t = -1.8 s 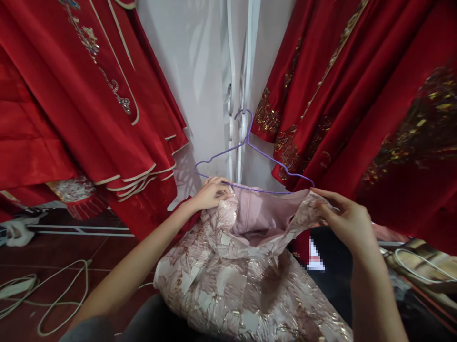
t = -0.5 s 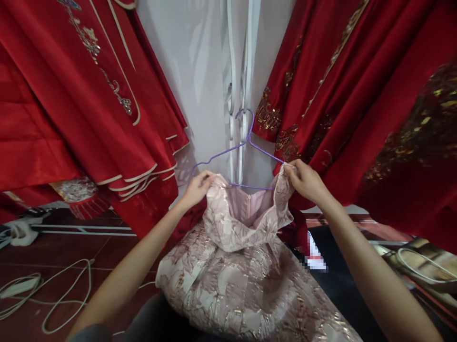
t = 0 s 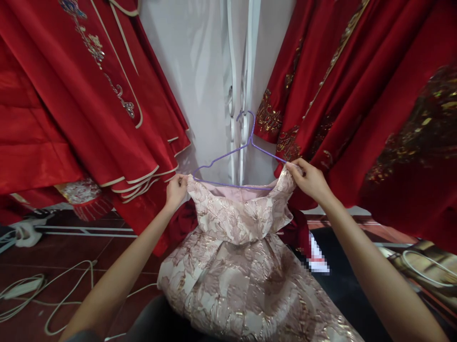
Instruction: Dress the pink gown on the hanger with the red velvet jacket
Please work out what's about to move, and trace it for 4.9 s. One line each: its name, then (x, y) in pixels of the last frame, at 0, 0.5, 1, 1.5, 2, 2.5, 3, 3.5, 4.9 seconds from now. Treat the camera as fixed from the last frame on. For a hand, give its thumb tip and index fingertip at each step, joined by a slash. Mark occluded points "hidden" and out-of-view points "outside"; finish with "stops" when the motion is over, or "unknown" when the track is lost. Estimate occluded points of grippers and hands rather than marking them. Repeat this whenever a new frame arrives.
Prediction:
red velvet jacket: (184, 224) (184, 224) (184, 224) (184, 224) (184, 219) (228, 163) (232, 164) (242, 166) (245, 180)
left hand: (186, 177)/(188, 179) (186, 176)/(188, 179) (186, 177)/(188, 179) (209, 168)/(211, 168) (198, 196)/(193, 193) (203, 136)/(205, 136) (205, 140)/(208, 142) (187, 146)/(188, 145) (202, 174)/(196, 162)
right hand: (287, 165)/(288, 171) (288, 165)/(289, 171) (288, 165)/(290, 170) (290, 165)/(289, 171) (289, 165)/(289, 171) (284, 161)/(287, 178) (266, 162)/(262, 179) (284, 165)/(282, 156) (319, 173)/(317, 166)

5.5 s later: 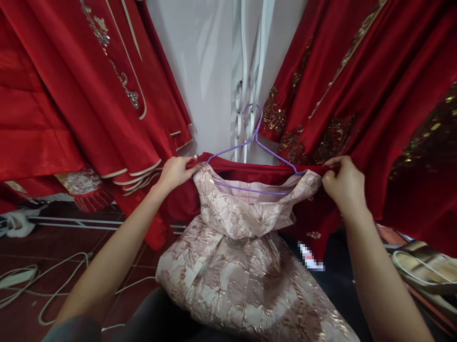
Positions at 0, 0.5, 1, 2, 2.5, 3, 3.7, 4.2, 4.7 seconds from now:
red velvet jacket: (248, 173) (247, 170) (240, 190) (248, 197) (249, 196) stops
left hand: (202, 167)/(194, 171) (202, 162)/(204, 167) (245, 190)/(243, 175) (230, 186)/(234, 178) (239, 183)/(240, 180) (242, 187)/(242, 185) (243, 186)/(244, 186) (244, 189)/(248, 185) (247, 186)/(251, 189)
right hand: (334, 173)/(327, 163) (282, 186)/(280, 179) (251, 195)/(254, 188) (245, 193)/(250, 188) (251, 183)/(255, 179) (248, 183)/(253, 181) (247, 185)/(253, 179) (247, 186)/(251, 180) (259, 207)/(256, 205)

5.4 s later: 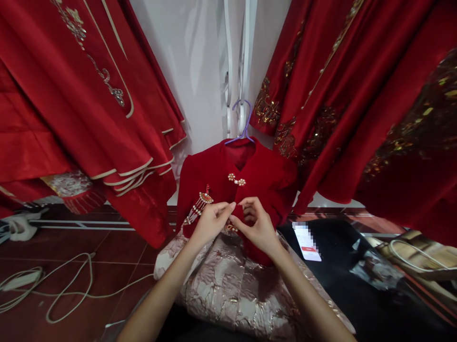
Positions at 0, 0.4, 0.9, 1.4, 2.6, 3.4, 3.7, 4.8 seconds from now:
left hand: (236, 204)/(232, 218) (232, 204)/(232, 204) (220, 196)/(218, 186) (219, 188)/(214, 176) (213, 194)/(204, 185) (207, 185)/(209, 188) (211, 190)/(210, 187) (206, 228)/(208, 220)
right hand: (232, 217)/(240, 207) (229, 222)/(232, 217) (230, 220)/(231, 218) (231, 219)/(231, 220) (247, 212)/(246, 213) (215, 191)/(215, 186) (215, 189)/(214, 187) (228, 224)/(231, 219)

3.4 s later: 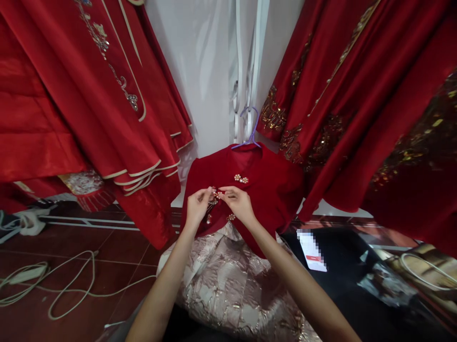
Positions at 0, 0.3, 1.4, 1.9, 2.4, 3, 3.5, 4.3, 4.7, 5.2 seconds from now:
left hand: (212, 188)/(214, 191) (216, 193)/(215, 190) (210, 231)/(212, 223) (217, 227)/(217, 228) (217, 223)/(217, 222) (218, 222)/(216, 220) (209, 219)/(210, 216) (215, 228)/(215, 227) (217, 228)/(216, 228) (221, 224)/(218, 225)
right hand: (220, 194)/(220, 189) (220, 192)/(219, 190) (232, 228)/(235, 222) (233, 226)/(234, 227) (218, 216)/(215, 216) (219, 218)/(216, 217) (227, 218)/(223, 218) (231, 229)/(224, 226) (224, 231)/(222, 227) (227, 229)/(226, 227)

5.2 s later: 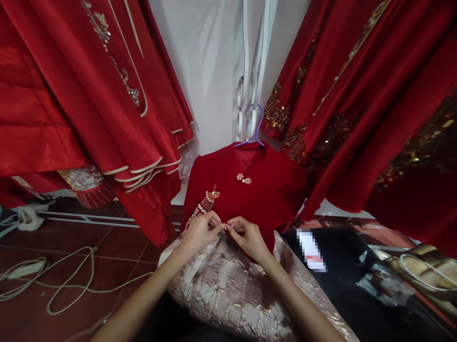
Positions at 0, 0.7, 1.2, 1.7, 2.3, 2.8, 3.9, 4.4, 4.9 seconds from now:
pink brocade gown: (234, 282) (234, 282) (234, 282) (234, 282) (234, 282) (234, 282) (234, 282) (234, 282) (248, 256)
red velvet jacket: (244, 198) (247, 197) (248, 198) (248, 198) (253, 198) (254, 199) (261, 181) (251, 161) (186, 226)
left hand: (224, 223)/(220, 224) (216, 196)/(218, 195) (217, 197)/(216, 196) (220, 194)/(216, 196) (247, 184)/(250, 180) (245, 182)/(245, 183) (210, 169)/(216, 147) (197, 157)/(198, 157) (194, 199)/(194, 191)
right hand: (229, 228)/(228, 225) (236, 234)/(235, 231) (234, 236)/(232, 233) (236, 238)/(234, 236) (255, 251)/(250, 248) (253, 265)/(244, 246) (242, 188)/(264, 175) (285, 168)/(295, 164) (289, 169)/(300, 173)

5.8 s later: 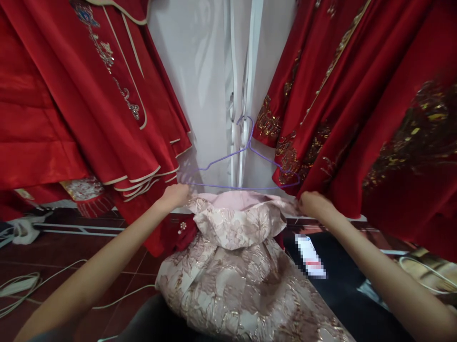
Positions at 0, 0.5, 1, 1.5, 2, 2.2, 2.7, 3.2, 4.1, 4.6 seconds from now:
pink brocade gown: (240, 266) (240, 269) (239, 268) (241, 268) (239, 263) (238, 263) (238, 262) (241, 262) (239, 257) (238, 257)
red velvet jacket: (180, 234) (180, 234) (180, 234) (180, 234) (180, 234) (180, 234) (180, 234) (180, 234) (186, 190) (223, 170)
left hand: (192, 196)/(186, 199) (246, 199)/(244, 199) (241, 203)/(238, 205) (245, 200)/(246, 202) (189, 179)/(189, 178) (185, 186)/(185, 186) (187, 184)/(187, 185) (210, 168)/(210, 168) (201, 157)/(202, 156) (223, 148)/(226, 149)
right hand: (296, 203)/(300, 207) (286, 189)/(289, 192) (318, 193)/(317, 197) (304, 174)/(300, 172) (286, 169)/(285, 167) (285, 169)/(284, 167) (285, 169)/(284, 167) (284, 171)/(282, 171) (282, 171)/(280, 174) (255, 167)/(250, 179)

